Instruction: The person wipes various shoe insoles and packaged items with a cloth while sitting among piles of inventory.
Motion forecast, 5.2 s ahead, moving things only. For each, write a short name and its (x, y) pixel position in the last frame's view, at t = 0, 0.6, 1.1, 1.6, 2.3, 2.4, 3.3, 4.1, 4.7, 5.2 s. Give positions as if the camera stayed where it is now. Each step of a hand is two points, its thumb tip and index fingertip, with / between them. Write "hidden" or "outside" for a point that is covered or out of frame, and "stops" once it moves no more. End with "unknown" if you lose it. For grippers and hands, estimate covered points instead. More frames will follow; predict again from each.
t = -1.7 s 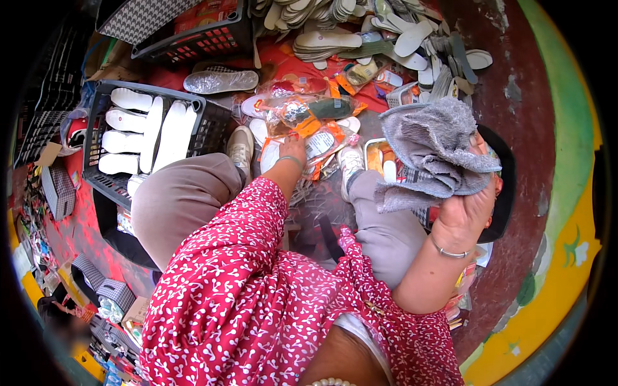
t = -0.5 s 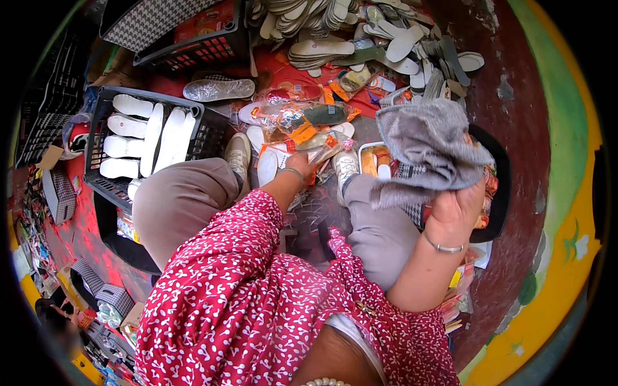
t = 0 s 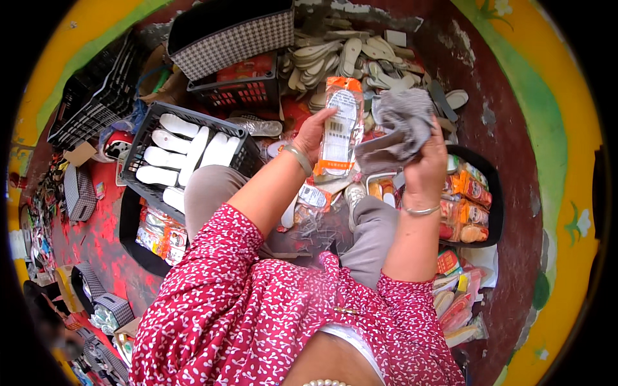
gray cloth: (398, 127) (358, 76) (401, 95) (381, 112) (361, 112) (363, 114) (379, 103) (374, 106) (377, 123) (352, 85)
white insoles in orange-trimmed plastic package: (340, 127) (338, 142) (326, 128) (321, 138) (326, 151) (327, 152) (325, 112) (332, 121) (338, 131) (330, 122)
left hand: (336, 108)/(356, 111) (334, 99)/(360, 101) (325, 130)/(340, 91) (321, 140)/(349, 99) (340, 142)/(355, 121) (340, 142)/(356, 122) (323, 113)/(332, 80) (334, 125)/(343, 91) (341, 132)/(351, 104) (324, 94)/(345, 88)
right hand: (425, 127)/(422, 108) (347, 94)/(348, 76) (425, 83)/(407, 71) (405, 90)/(384, 68) (361, 86)/(368, 102) (363, 87)/(370, 102) (405, 87)/(375, 78) (366, 102)/(365, 85) (389, 93)/(390, 89) (351, 75)/(354, 67)

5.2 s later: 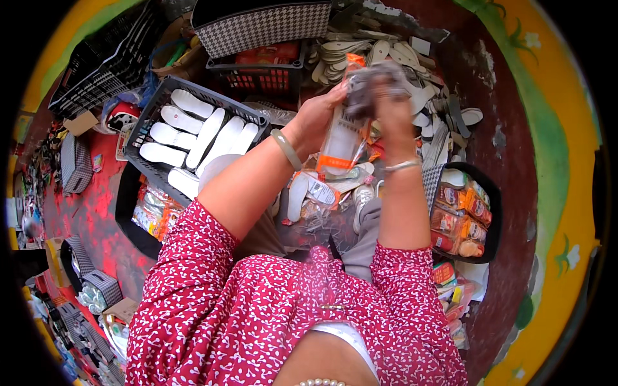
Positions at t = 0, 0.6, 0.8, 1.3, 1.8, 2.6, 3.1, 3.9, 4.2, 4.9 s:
gray cloth: (375, 87) (330, 99) (365, 90) (345, 98) (305, 127) (347, 132) (338, 164) (330, 87) (366, 89) (372, 87)
white insoles in orange-trimmed plastic package: (347, 121) (336, 102) (350, 138) (339, 122) (302, 77) (321, 74) (308, 66) (334, 80) (354, 119) (344, 147)
left hand: (345, 91)/(367, 89) (316, 67)/(348, 72) (338, 83)/(371, 95) (326, 73)/(360, 80) (276, 45)/(313, 36) (286, 55)/(303, 51) (293, 47)/(315, 39) (293, 53)/(345, 55) (344, 88)/(374, 86) (362, 139)/(377, 111)
right hand: (376, 77)/(379, 68) (322, 124)/(314, 95) (364, 100)/(364, 71) (346, 110)/(339, 80) (313, 145)/(302, 113) (345, 117)/(348, 103) (344, 113)/(333, 115) (323, 120)/(328, 86) (367, 106)/(381, 75) (376, 90)/(371, 78)

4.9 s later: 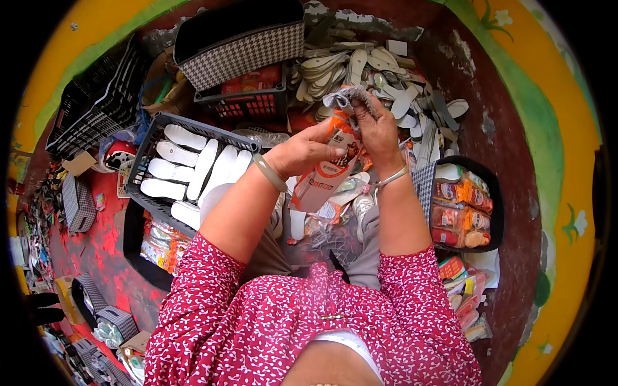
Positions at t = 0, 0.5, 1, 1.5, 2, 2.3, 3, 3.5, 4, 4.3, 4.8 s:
gray cloth: (348, 100) (324, 122) (394, 93) (358, 101) (326, 121) (359, 99) (309, 113) (289, 148) (362, 123) (352, 122) (347, 135)
white insoles in orange-trimmed plastic package: (329, 162) (326, 157) (324, 136) (328, 149) (327, 164) (332, 155) (306, 126) (261, 102) (262, 96) (303, 111) (324, 124)
left hand: (345, 152)/(356, 122) (330, 132)/(343, 112) (323, 121)/(337, 101) (332, 146)/(351, 119) (339, 147)/(350, 124) (338, 152)/(358, 132) (290, 91)/(305, 85) (233, 81)/(252, 69) (228, 73)/(246, 59) (288, 83)/(301, 69) (315, 96)/(329, 84)
right hand: (352, 102)/(345, 91) (347, 119)/(343, 95) (395, 94)/(393, 80) (359, 98)/(356, 89) (340, 107)/(345, 91) (368, 94)/(365, 97) (307, 138)/(306, 105) (301, 161)/(281, 147) (373, 112)/(367, 110) (379, 99)/(355, 96) (350, 118)/(343, 105)

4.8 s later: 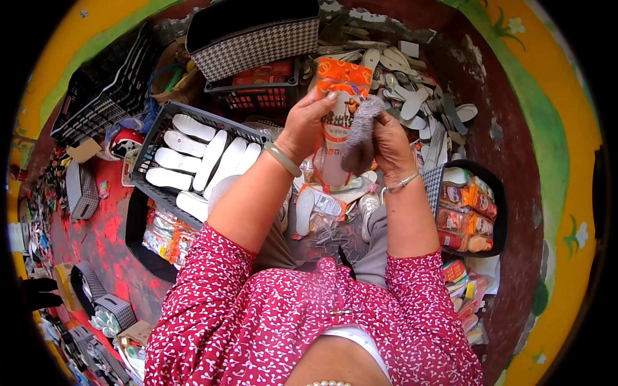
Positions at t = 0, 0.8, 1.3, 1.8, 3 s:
gray cloth: (361, 133) (353, 133) (339, 142) (372, 130) (366, 124)
white insoles in orange-trimmed plastic package: (339, 121) (332, 110) (297, 89) (329, 125) (344, 134)
left hand: (333, 92)/(346, 81) (325, 81)/(334, 80) (272, 65)/(278, 62) (325, 87)/(307, 59) (357, 113)/(361, 106)
right hand: (365, 116)/(359, 102) (351, 116)/(344, 108) (341, 127)/(334, 121) (373, 127)/(366, 123) (369, 106)/(370, 94)

